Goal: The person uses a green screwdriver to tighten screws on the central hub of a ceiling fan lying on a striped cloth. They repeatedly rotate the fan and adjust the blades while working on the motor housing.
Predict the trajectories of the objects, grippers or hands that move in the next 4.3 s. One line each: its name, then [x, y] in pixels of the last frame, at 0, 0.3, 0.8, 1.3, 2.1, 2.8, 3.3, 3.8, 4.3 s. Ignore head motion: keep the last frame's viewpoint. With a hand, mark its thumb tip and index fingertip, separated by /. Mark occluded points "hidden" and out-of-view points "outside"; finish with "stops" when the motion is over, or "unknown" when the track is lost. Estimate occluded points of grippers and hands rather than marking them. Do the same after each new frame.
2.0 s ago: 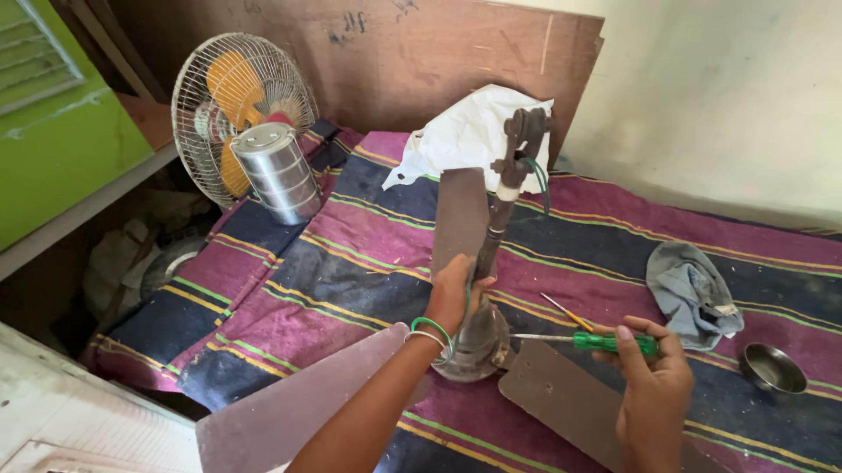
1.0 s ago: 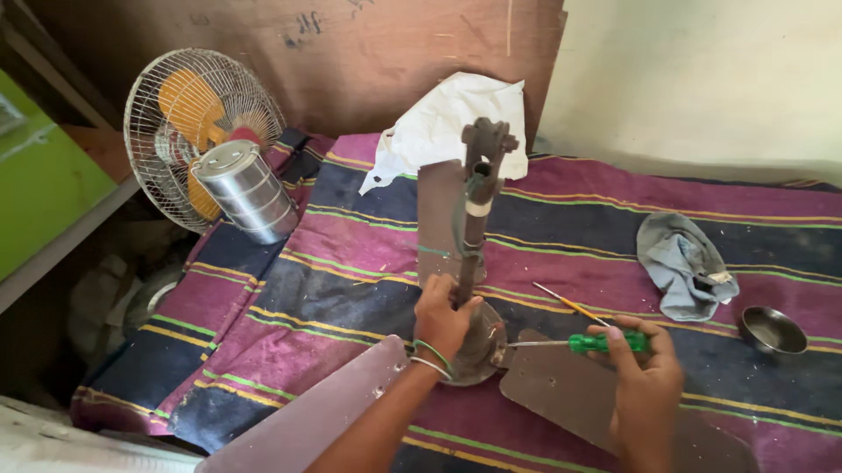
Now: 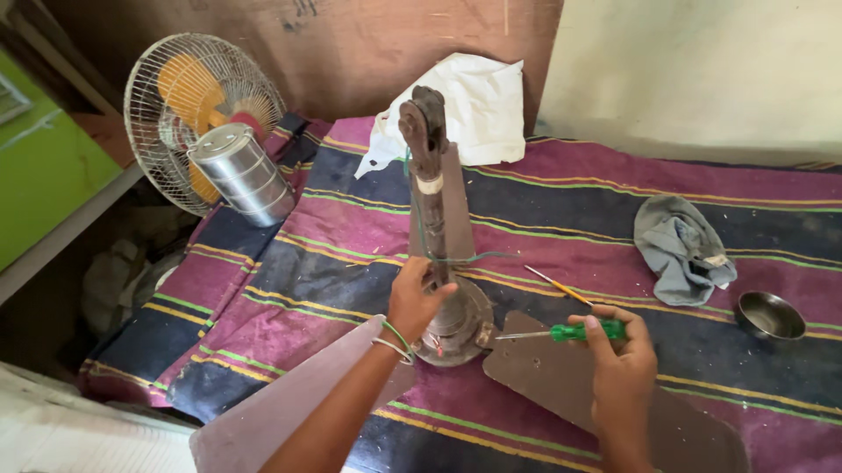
green-handled screwdriver: [567, 332] [541, 340] [520, 347] [453, 352] [407, 365] [407, 343] [408, 337] hidden hidden
left hand: [451, 287]/[438, 267] [445, 281]/[430, 266] [405, 320]/[393, 302] [371, 358]/[367, 335] [399, 382]/[403, 360] [418, 356]/[418, 349] [422, 354]/[419, 349] [419, 348]/[422, 340] [418, 347]/[420, 346]
right hand: [590, 319]/[596, 308] [558, 326]/[564, 315] [535, 335]/[541, 325] [466, 357]/[466, 344] [414, 372]/[413, 355] [417, 351]/[408, 332] [417, 350]/[407, 332] [403, 330]/[403, 328] [408, 325]/[410, 321]

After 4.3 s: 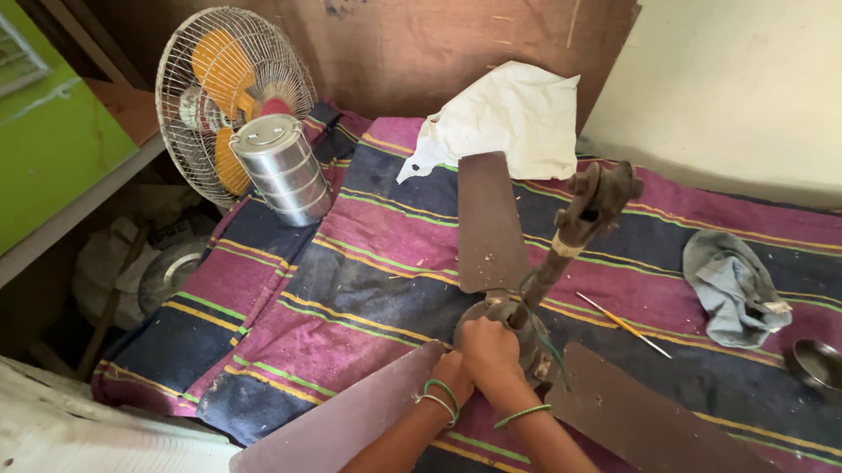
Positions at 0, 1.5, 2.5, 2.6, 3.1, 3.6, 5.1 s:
left hand: [471, 367]/[472, 366] [472, 367]/[476, 365] [481, 374]/[484, 370] [476, 376]/[478, 375] [475, 372]/[484, 369] [482, 370]/[476, 364] [445, 374]/[451, 356]
right hand: [473, 348]/[475, 343] [465, 346]/[475, 337] [487, 355]/[491, 352] [486, 350]/[490, 346] [480, 352]/[486, 347] [479, 363]/[482, 349] [493, 351]/[504, 344]

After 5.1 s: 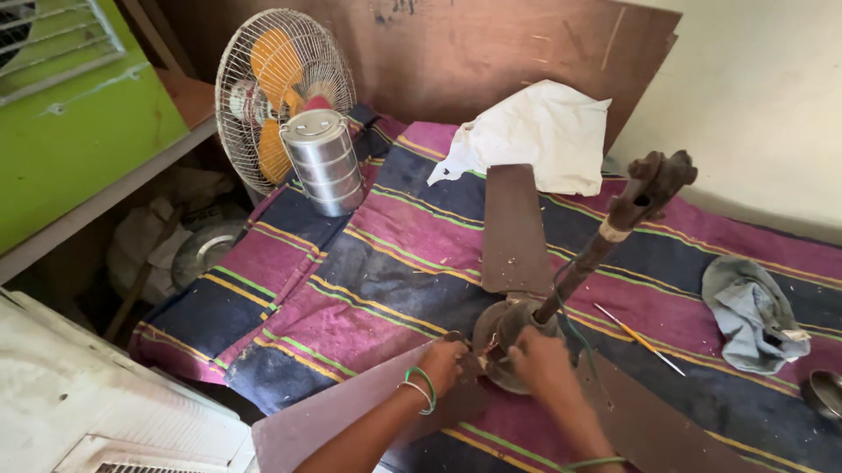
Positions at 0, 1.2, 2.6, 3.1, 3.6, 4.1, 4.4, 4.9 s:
left hand: [458, 368]/[465, 351] [480, 375]/[487, 363] [483, 363]/[482, 362] [488, 364]/[481, 358] [488, 359]/[481, 356] [496, 355]/[486, 358] [488, 364]/[483, 362] [490, 370]/[487, 364]
right hand: [510, 345]/[520, 340] [513, 364]/[514, 353] [484, 344]/[494, 337] [492, 340]/[498, 335] [495, 349]/[495, 349] [487, 347]/[487, 347] [487, 361]/[498, 361] [492, 356]/[502, 354]

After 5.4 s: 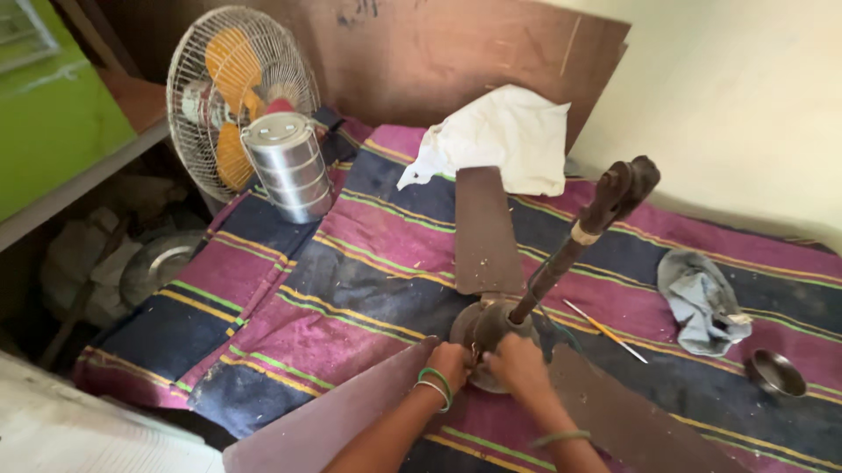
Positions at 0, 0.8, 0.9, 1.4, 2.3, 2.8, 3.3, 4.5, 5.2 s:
green-handled screwdriver: hidden [624, 306] [603, 252] [587, 241] [564, 326] [489, 356] hidden hidden hidden
brown ceiling fan with downrod: [499, 336] [506, 352] [509, 354] [509, 367] [498, 347] stops
left hand: [467, 371]/[472, 364] [420, 341]/[415, 339] [416, 343]/[411, 342] [412, 330]/[417, 332] [461, 331]/[463, 317] [452, 333]/[459, 322] [462, 350]/[457, 351] stops
right hand: [487, 356]/[503, 356] [595, 305]/[602, 296] [575, 250]/[577, 242] [564, 239]/[571, 239] [543, 319]/[556, 330] [496, 376]/[504, 366] [479, 341]/[477, 333] [472, 345]/[474, 342] [461, 334]/[463, 335]

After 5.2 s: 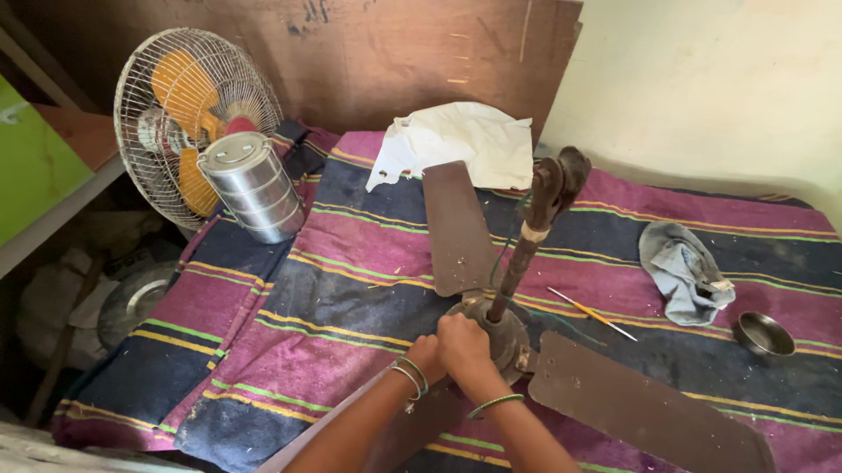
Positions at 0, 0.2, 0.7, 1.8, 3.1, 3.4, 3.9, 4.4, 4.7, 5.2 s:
right hand: [446, 337]/[448, 338] [446, 338]/[450, 337] [451, 358]/[443, 343] [457, 354]/[470, 344] [453, 363]/[458, 353] [450, 354]/[451, 347] [451, 353]/[450, 349] [461, 347]/[464, 344] [462, 349]/[471, 347] [459, 361]/[459, 359]

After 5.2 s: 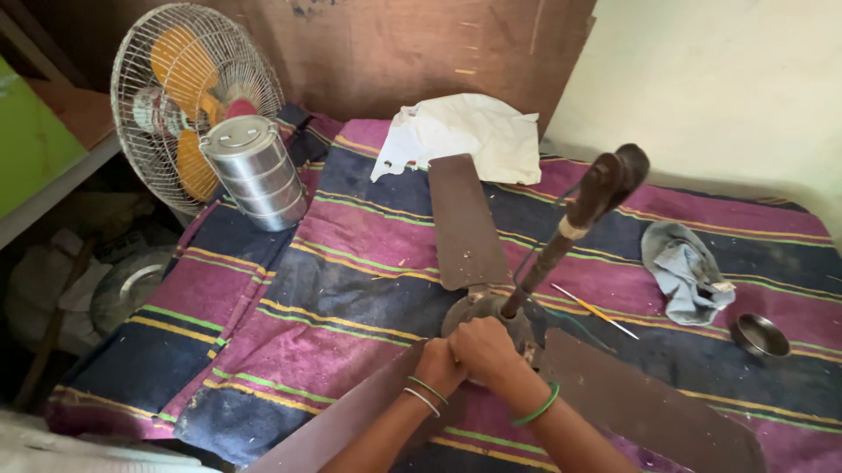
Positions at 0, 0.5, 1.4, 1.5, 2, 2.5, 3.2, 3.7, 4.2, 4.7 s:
right hand: [469, 355]/[470, 354] [465, 347]/[465, 348] [463, 363]/[459, 347] [466, 359]/[464, 354] [475, 348]/[479, 350] [462, 359]/[461, 348] [465, 347]/[465, 348] [460, 342]/[462, 341] [459, 357]/[457, 350] [461, 342]/[464, 338]

